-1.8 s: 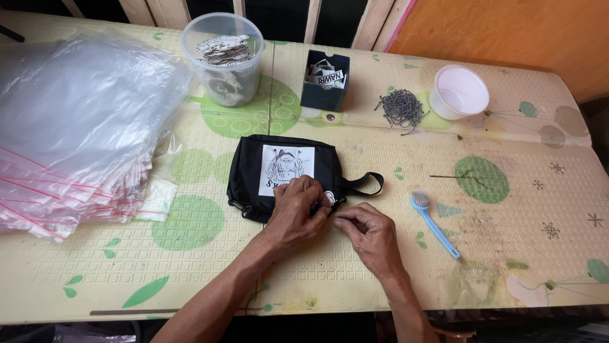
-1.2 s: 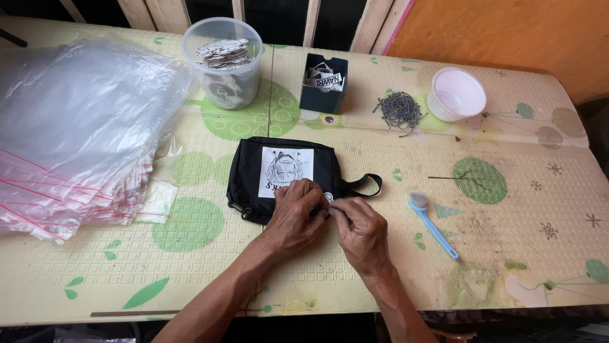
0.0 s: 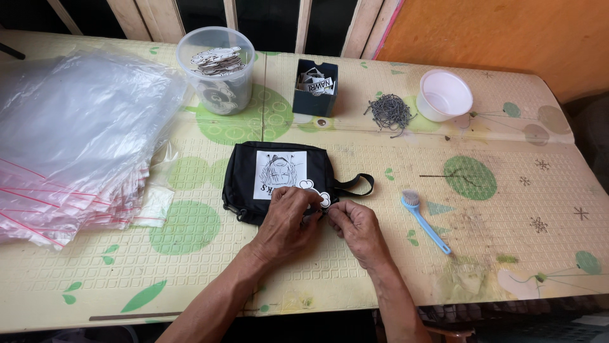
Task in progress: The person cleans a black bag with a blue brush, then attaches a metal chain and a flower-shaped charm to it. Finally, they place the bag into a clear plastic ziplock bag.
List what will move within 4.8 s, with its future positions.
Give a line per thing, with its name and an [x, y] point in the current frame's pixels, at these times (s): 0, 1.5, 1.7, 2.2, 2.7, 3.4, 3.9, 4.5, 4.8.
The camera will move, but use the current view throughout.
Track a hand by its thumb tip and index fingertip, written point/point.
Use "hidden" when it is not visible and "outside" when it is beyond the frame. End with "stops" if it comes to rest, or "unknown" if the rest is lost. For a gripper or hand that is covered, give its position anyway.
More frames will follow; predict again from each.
small metal ball chain: [324, 211] [317, 211] [313, 211] [312, 211] [314, 210] [319, 218] stops
left hand: [319, 215]/[319, 207] [300, 198]/[303, 196] [298, 198]/[301, 199] [300, 198]/[297, 200] [250, 190]/[241, 168] [245, 195]/[243, 176] [243, 194]/[242, 177] [246, 192]/[242, 175] [238, 173]/[231, 161]
right hand: [330, 210]/[325, 214] [324, 215]/[323, 221] [321, 217]/[319, 222] [318, 219]/[319, 224] [304, 222]/[315, 208] [337, 75]/[335, 74] [324, 92]/[323, 81] [331, 75]/[327, 79] [321, 88]/[317, 93]

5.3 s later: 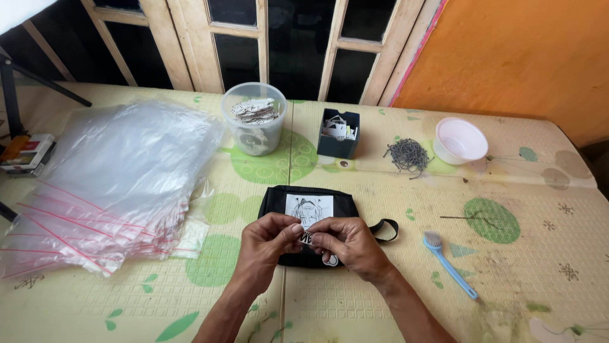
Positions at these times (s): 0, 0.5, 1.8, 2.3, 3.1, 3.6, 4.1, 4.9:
black pouch with white printed patch: [310, 222] [310, 222] [312, 225] [310, 225] [312, 232] [315, 232] [318, 239] [324, 250]
NAWRI label sticker: [306, 237] [313, 261] [303, 231] [308, 229] [280, 277] stops
clear ziplock bag: hidden hidden hidden hidden [131, 163] [126, 167] [126, 175] [80, 146]
left hand: [300, 227]/[299, 225] [299, 246]/[299, 242] [290, 229]/[290, 220] [288, 221]/[291, 219] [189, 178]/[189, 164] [118, 202]/[111, 208] [117, 178]/[124, 180] [54, 136]/[50, 143]
right hand: [310, 239]/[305, 235] [324, 256]/[324, 250] [334, 267]/[343, 219] [326, 264]/[337, 222] [338, 277]/[352, 222] [346, 276]/[367, 220] [358, 275]/[372, 229] [361, 294]/[378, 238]

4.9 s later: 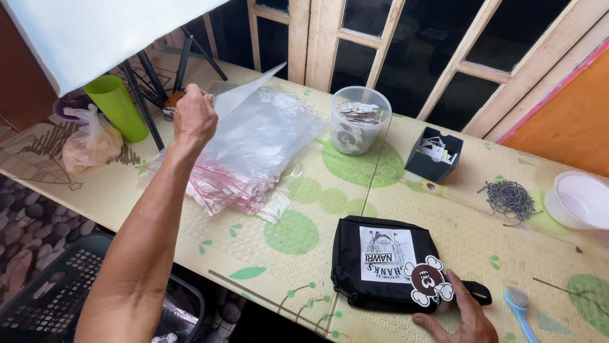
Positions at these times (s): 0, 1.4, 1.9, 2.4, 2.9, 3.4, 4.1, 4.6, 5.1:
black pouch with white printed patch: [385, 262] [427, 273] [432, 271] [432, 271] [432, 271] [439, 268] [422, 260] [412, 252] [410, 251]
clear ziplock bag: [224, 107] [326, 201] [324, 209] [323, 205] [325, 205] [328, 207] [333, 206] [332, 201] [327, 199]
left hand: [210, 95]/[205, 99] [334, 238]/[337, 238] [345, 219]/[347, 217] [349, 223]/[348, 218] [347, 212]/[350, 207] [352, 218]/[356, 218] [360, 223]/[364, 223] [361, 227]/[365, 229] [363, 226]/[369, 226]
right hand: [414, 318]/[450, 270] [470, 332]/[500, 305] [425, 294]/[435, 267] [369, 220]/[375, 219] [353, 242]/[377, 212] [386, 276]/[399, 265] [372, 289]/[378, 264] [357, 272]/[369, 252] [365, 273]/[360, 258]

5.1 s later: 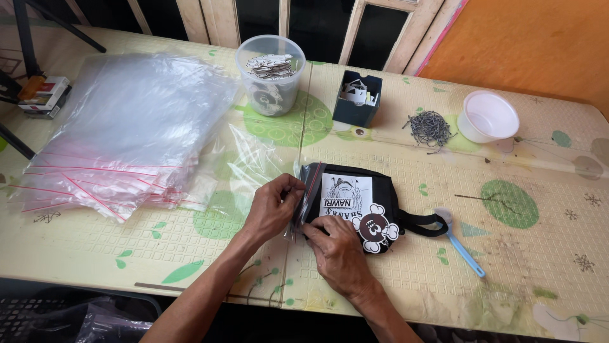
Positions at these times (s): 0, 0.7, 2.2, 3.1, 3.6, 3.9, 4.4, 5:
black pouch with white printed patch: [347, 205] [346, 208] [342, 207] [340, 209] [336, 206] [336, 206] [328, 205] [312, 201]
skull and crossbones charm tag: [374, 228] [374, 228] [361, 242] [355, 241] [356, 230] [357, 228] [349, 226] [330, 223]
clear ziplock bag: [252, 173] [252, 174] [250, 175] [248, 177] [247, 176] [246, 174] [241, 176] [239, 179]
left hand: [299, 191]/[305, 190] [321, 220]/[297, 210] [302, 205]/[294, 211] [343, 260]/[310, 207] [333, 242]/[303, 211] [319, 223]/[297, 209] [295, 209]/[295, 211] [293, 201]/[294, 204]
right hand: [310, 238]/[302, 225] [412, 224]/[409, 224] [360, 262]/[375, 210] [361, 227]/[376, 224] [353, 255]/[365, 218] [349, 252]/[368, 218] [338, 250]/[361, 217] [321, 245]/[340, 213]

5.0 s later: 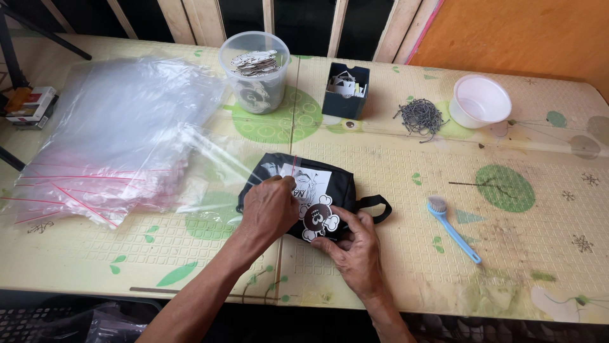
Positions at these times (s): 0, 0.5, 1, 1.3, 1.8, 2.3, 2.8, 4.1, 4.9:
black pouch with white printed patch: [302, 197] [299, 197] [316, 211] [305, 209] [299, 206] [305, 208] [297, 208] [292, 193] [282, 189]
skull and crossbones charm tag: [319, 218] [320, 219] [343, 230] [329, 223] [320, 226] [322, 231] [312, 228] [312, 220] [303, 220]
clear ziplock bag: [228, 179] [231, 185] [250, 188] [248, 190] [243, 190] [246, 194] [241, 189] [244, 182] [243, 180]
left hand: [283, 198]/[285, 201] [290, 197]/[296, 188] [314, 155]/[301, 164] [310, 161]/[308, 168] [307, 161]/[308, 166] [313, 165]/[312, 168] [317, 167]/[314, 171] [322, 245]/[307, 223] [314, 222]/[309, 221]
right hand: [313, 241]/[331, 207] [315, 243]/[331, 208] [339, 254]/[354, 221] [323, 248]/[340, 214] [332, 233]/[342, 207] [333, 230]/[337, 215] [320, 231]/[332, 216] [333, 217]/[336, 199] [319, 218]/[330, 204]

